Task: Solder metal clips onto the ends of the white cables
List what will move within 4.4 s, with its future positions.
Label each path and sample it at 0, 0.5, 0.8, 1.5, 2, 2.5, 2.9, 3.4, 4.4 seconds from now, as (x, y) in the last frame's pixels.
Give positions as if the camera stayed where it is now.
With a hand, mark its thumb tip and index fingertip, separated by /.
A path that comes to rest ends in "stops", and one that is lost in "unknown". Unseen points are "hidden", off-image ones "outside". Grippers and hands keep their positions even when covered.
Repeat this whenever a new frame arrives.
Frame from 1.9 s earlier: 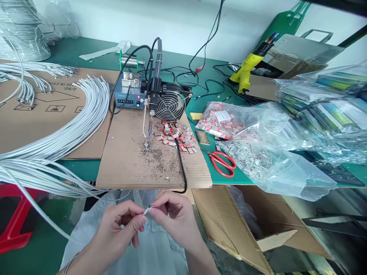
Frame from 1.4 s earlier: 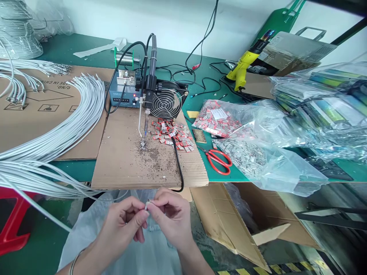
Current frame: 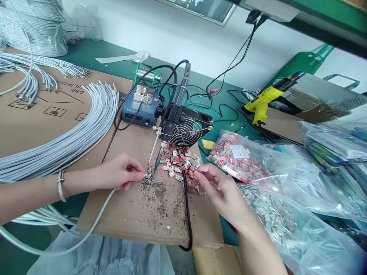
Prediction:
white cable: (100, 215) (108, 207) (112, 206) (113, 204) (113, 205) (113, 205) (113, 205) (113, 204) (107, 206)
metal clip with red insert: (196, 175) (157, 176) stops
left hand: (146, 177)/(145, 181) (148, 178)/(151, 177) (150, 178)/(155, 178) (150, 177)/(152, 177) (151, 179)/(151, 178) (151, 179)/(152, 179) (150, 178)/(151, 177) (149, 178)/(150, 178) (151, 177)/(144, 180)
right hand: (193, 175)/(192, 180) (154, 175)/(155, 173) (155, 174)/(156, 173) stops

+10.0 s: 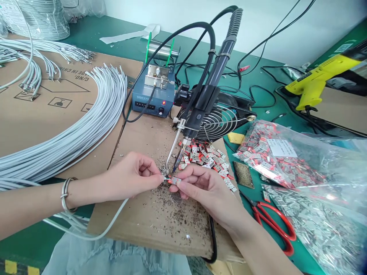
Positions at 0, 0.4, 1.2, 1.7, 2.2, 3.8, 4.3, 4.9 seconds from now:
left hand: (166, 181)/(159, 185) (166, 178)/(159, 185) (164, 181)/(158, 186) (165, 181)/(159, 186) (165, 178)/(157, 186) (69, 142)/(55, 149) outside/(37, 99) unknown

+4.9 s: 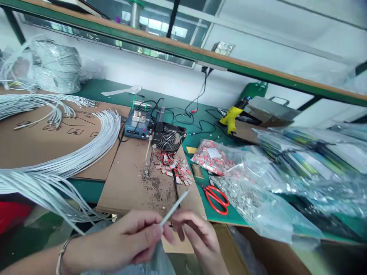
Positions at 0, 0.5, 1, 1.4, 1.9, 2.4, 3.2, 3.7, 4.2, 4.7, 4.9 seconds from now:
white cable: (162, 223) (153, 234) (153, 238) (148, 235) (147, 242) (147, 251) (145, 241) (152, 246) (148, 238) (150, 243) (144, 234)
left hand: (169, 222)/(179, 245) (158, 237)/(147, 242) (156, 240)/(144, 249) (151, 235)/(146, 245) (153, 244)/(142, 252) (145, 250)/(142, 269) (143, 244)/(138, 259) (156, 252)/(142, 258) (150, 239)/(142, 250) (156, 243)/(139, 250) (149, 239)/(134, 246)
right hand: (183, 223)/(174, 224) (154, 232)/(152, 234) (172, 219)/(171, 229) (151, 231)/(152, 234) (154, 235)/(150, 240) (151, 247)/(152, 254) (149, 241)/(151, 236) (161, 230)/(163, 246) (150, 234)/(152, 232) (170, 213)/(173, 229) (155, 224)/(157, 225)

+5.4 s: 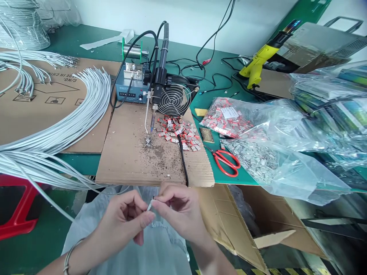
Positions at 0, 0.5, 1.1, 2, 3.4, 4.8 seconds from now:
white cable: (149, 207) (151, 212) (146, 210) (144, 209) (116, 168) (121, 164)
left hand: (156, 211)/(141, 216) (155, 216)/(143, 225) (151, 212)/(141, 220) (150, 212)/(137, 217) (149, 141)/(143, 145) (150, 145)/(147, 149)
right hand: (152, 201)/(157, 212) (157, 196)/(168, 205) (147, 203)/(154, 211) (146, 206)/(147, 205) (183, 145)/(184, 149) (155, 144)/(150, 146)

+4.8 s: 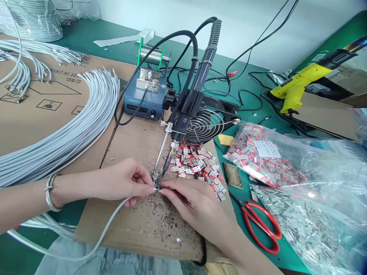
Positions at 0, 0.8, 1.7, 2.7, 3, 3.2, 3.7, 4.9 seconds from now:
white cable: (110, 222) (117, 217) (116, 220) (117, 218) (117, 219) (117, 219) (117, 220) (109, 222)
left hand: (156, 193)/(151, 196) (157, 185)/(153, 186) (158, 187)/(155, 187) (158, 189)/(155, 186) (157, 186)/(154, 185) (158, 187)/(154, 186) (158, 189)/(154, 186) (158, 183)/(150, 189)
right hand: (163, 190)/(156, 187) (163, 179)/(162, 180) (163, 181)/(163, 179) (166, 181)/(163, 179) (164, 179)/(162, 178) (164, 179)/(163, 178) (166, 180)/(164, 178) (162, 180)/(161, 178)

